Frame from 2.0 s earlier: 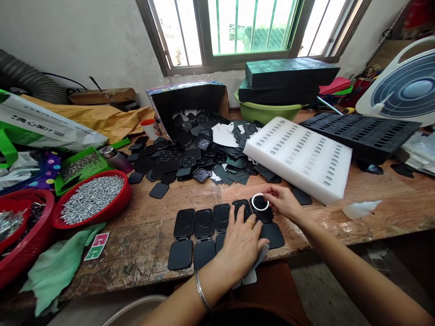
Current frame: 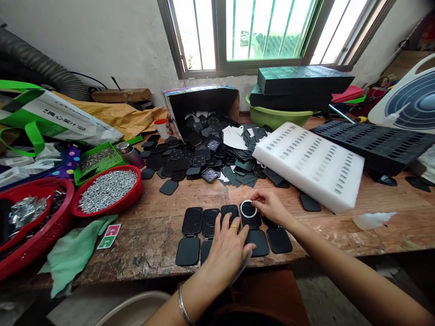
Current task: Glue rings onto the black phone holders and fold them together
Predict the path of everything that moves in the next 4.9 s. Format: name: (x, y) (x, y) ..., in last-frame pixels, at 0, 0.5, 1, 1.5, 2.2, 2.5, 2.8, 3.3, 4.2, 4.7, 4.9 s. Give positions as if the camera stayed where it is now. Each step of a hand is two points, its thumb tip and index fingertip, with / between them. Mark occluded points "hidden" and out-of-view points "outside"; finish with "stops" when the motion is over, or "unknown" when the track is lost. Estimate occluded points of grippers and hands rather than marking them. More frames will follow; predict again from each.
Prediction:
white ring: hidden hidden hidden hidden hidden hidden hidden hidden (216, 212) (211, 220) (211, 220)
left hand: (254, 245)/(250, 227) (252, 240)/(249, 220) (250, 234)/(247, 218) (228, 240)/(224, 224) (232, 246)/(229, 229) (232, 246)/(230, 229) (232, 239)/(232, 222) (223, 237)/(223, 221) (207, 248)/(208, 236) stops
right hand: (251, 202)/(251, 204) (259, 198)/(255, 201) (289, 153)/(286, 154) (288, 153)/(287, 150) (235, 205)/(231, 208) (234, 207)/(230, 211) (246, 191)/(242, 194) (293, 150)/(290, 150) (221, 202)/(220, 204) (214, 212)/(210, 214) (217, 211)/(210, 212)

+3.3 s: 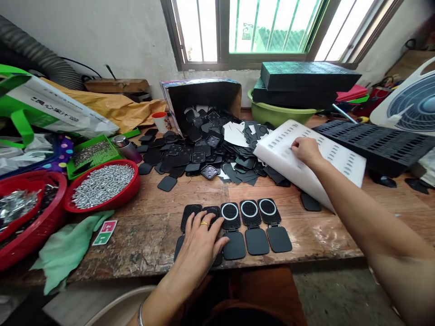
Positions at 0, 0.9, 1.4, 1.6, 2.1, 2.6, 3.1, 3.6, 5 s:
white ring: hidden (216, 210) (211, 218) stops
white ring: hidden hidden hidden hidden hidden hidden (293, 149) (198, 208) (192, 216)
left hand: (223, 236)/(223, 219) (207, 246)/(208, 234) (208, 247)/(208, 234) (208, 247)/(207, 233) (209, 241)/(209, 226) (187, 235)/(187, 225) (188, 244)/(189, 228) (191, 250)/(192, 232) (190, 241)/(191, 227)
right hand: (295, 149)/(292, 149) (222, 200)/(220, 202) (214, 210)/(209, 212) (217, 209)/(210, 210) (223, 208)/(221, 210) (299, 146)/(295, 146) (298, 142)/(301, 139) (205, 202)/(203, 200) (261, 206)/(262, 210)

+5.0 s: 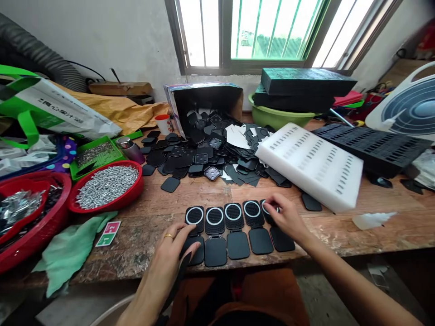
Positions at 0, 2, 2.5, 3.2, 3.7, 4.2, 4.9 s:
dark square cover pad with circle: hidden hidden hidden outside (186, 277) (196, 256) (201, 230)

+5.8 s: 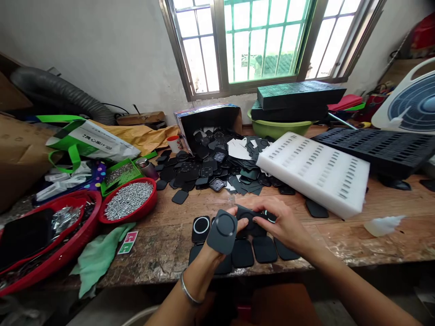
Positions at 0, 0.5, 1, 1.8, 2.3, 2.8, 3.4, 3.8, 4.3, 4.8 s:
black hinged phone holder: (198, 244) (198, 244) (198, 244) (198, 244) (198, 244) (198, 244) (198, 244) (198, 244) (196, 246) (198, 264)
dark square cover pad with circle: (222, 231) (200, 234) (199, 229) (198, 222) (143, 228) (186, 218) (201, 255) (188, 262) (179, 253) (175, 269)
dark square cover pad with circle: (246, 219) (236, 222) (226, 224) (240, 237) (261, 219) (246, 213) (228, 229) (244, 216) (249, 228) (220, 253)
backing sheet with dark cover pads: (245, 214) (237, 216) (234, 205) (234, 207) (164, 210) (185, 198) stops
left hand: (251, 219)/(250, 211) (228, 208)/(233, 215) unknown
right hand: (257, 216)/(255, 213) (238, 217)/(235, 214) (233, 225)/(222, 219) (258, 242)/(252, 245) (277, 219)/(273, 217) (260, 213)/(260, 219) (239, 221)/(242, 225) (259, 216)/(262, 221) (260, 229)/(263, 232) (232, 242)/(234, 248)

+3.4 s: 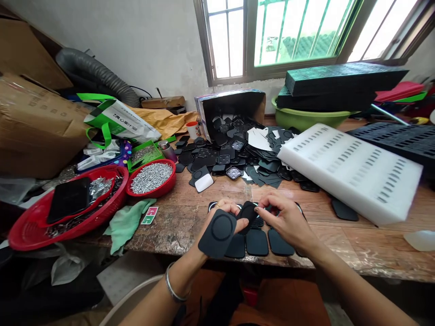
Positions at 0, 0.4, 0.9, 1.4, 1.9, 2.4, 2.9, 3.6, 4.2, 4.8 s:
black hinged phone holder: (216, 225) (216, 225) (211, 226) (213, 242) (217, 267) (221, 273) (220, 273) (221, 273) (224, 274) (226, 273)
dark square cover pad with circle: (218, 234) (204, 239) (196, 229) (193, 242) (188, 261) (192, 263) (192, 264) (192, 264) (194, 264) (195, 270)
dark square cover pad with circle: (248, 214) (265, 204) (269, 216) (238, 235) (236, 246) (235, 253) (234, 254) (235, 253) stops
left hand: (244, 219)/(239, 216) (220, 225)/(205, 200) (212, 224)/(202, 203) unknown
right hand: (260, 207)/(263, 212) (282, 206)/(284, 212) (281, 220)/(284, 222) (251, 226)/(253, 233) (248, 234)/(249, 238) (247, 242)/(250, 245) (247, 241)/(255, 249) (245, 240)/(250, 249) (247, 241)/(258, 251) (250, 244)/(255, 254)

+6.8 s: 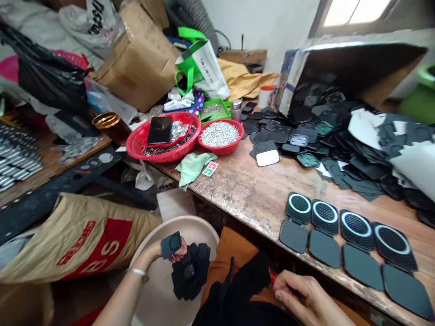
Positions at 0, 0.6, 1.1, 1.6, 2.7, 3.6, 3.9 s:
black hinged phone holder: (296, 222) (296, 222) (296, 222) (296, 222) (282, 224) (297, 249) (296, 249)
dark square cover pad with circle: (171, 244) (268, 155) (284, 221) (324, 222) (321, 224) (321, 241) (318, 241)
left hand: (195, 241)/(195, 244) (285, 157)/(277, 146) (304, 209)/(296, 185) (301, 234)/(300, 226) (292, 226)/(289, 226) (311, 256)/(314, 246) (309, 256)/(313, 247)
right hand: (276, 290)/(281, 304) (319, 280)/(317, 293) (318, 220)/(314, 223) (354, 240)/(357, 246) (348, 226)/(341, 231) (348, 239)/(342, 246) (343, 240)/(343, 247)

